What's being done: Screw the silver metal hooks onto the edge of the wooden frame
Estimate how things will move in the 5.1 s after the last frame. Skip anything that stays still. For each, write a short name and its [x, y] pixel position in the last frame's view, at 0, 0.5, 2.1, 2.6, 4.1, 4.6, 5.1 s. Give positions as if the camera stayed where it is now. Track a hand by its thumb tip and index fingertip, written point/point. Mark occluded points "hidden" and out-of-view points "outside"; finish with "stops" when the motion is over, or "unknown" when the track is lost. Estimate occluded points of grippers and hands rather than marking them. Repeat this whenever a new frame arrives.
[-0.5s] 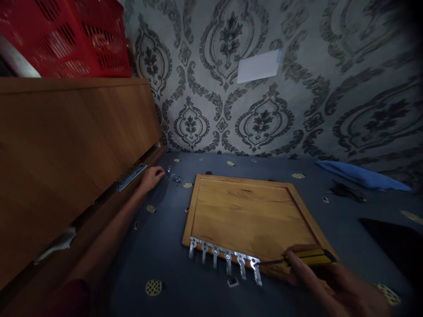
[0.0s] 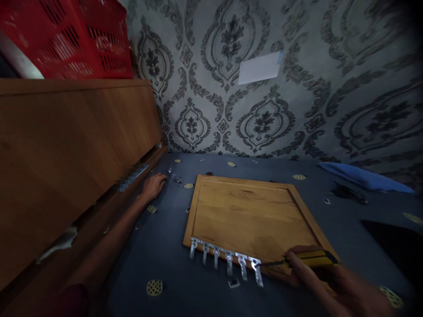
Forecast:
yellow and black screwdriver: [300, 260] [299, 259] [300, 262] [301, 263] [308, 262] stops
left hand: [168, 182]/[167, 178] [168, 184]/[167, 180] [166, 189]/[163, 188] [169, 199]/[167, 199] [258, 262]/[260, 268] [260, 266]/[261, 270] [264, 270]/[258, 268]

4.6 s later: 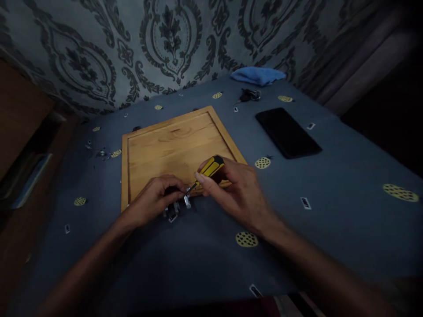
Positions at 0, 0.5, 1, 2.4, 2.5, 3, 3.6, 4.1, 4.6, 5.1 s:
yellow and black screwdriver: [206, 172] [206, 172] [206, 172] [210, 173] [207, 176] [206, 176] [204, 182] [192, 177] [183, 175] [190, 181]
left hand: [185, 193]/[188, 195] [188, 195]/[185, 195] [188, 193]/[185, 197] [195, 210]/[184, 195] stops
right hand: [197, 172]/[202, 180] [196, 173]/[201, 181] [197, 174]/[201, 182] [198, 173]/[200, 177] [195, 176]/[198, 180] [194, 177]/[197, 182] [190, 183]/[195, 186] [176, 182]/[181, 172] [163, 184]/[186, 176] [172, 186]/[187, 178]

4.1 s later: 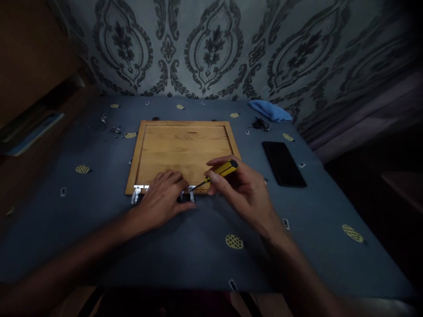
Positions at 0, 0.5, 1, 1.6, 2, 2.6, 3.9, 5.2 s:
yellow and black screwdriver: [218, 173] [211, 169] [216, 176] [225, 172] [223, 172] [217, 171] [211, 178] [206, 176]
right hand: [204, 174]/[206, 167] [196, 172]/[209, 171] [202, 175]/[210, 173] [212, 168]/[217, 170] [211, 169]/[216, 171] [211, 171]/[207, 162] [202, 179]/[207, 174] [201, 178]/[199, 170]

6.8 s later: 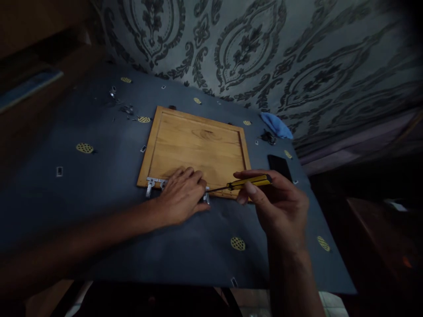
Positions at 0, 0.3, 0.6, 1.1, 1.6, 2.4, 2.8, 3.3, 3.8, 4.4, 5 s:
yellow and black screwdriver: [243, 183] [243, 183] [243, 186] [242, 185] [251, 182] [242, 186] [241, 184] [240, 185] [240, 187] stops
right hand: [241, 181]/[242, 175] [243, 181]/[243, 170] [239, 181]/[243, 178] [240, 181]/[242, 177] [250, 180]/[254, 175] [238, 180]/[244, 181] [238, 183]/[239, 177] [238, 183]/[240, 176] [237, 187]/[236, 177] [234, 185]/[234, 181] [228, 187]/[232, 184]

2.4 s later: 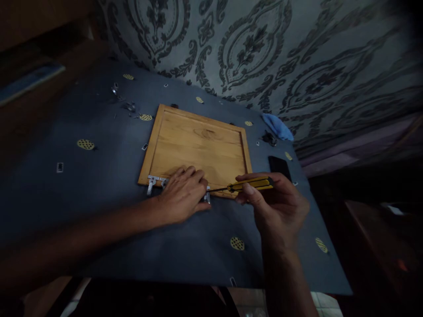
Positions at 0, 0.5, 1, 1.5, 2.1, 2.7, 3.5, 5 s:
yellow and black screwdriver: [245, 186] [243, 184] [243, 185] [242, 187] [239, 186] [240, 187] [240, 187] [253, 183]
right hand: [240, 180]/[246, 181] [240, 183]/[241, 177] [241, 183]/[242, 176] [240, 187]/[238, 177] [237, 185]/[237, 181] [231, 187]/[235, 184] [230, 186]/[232, 185] [250, 177]/[247, 177]

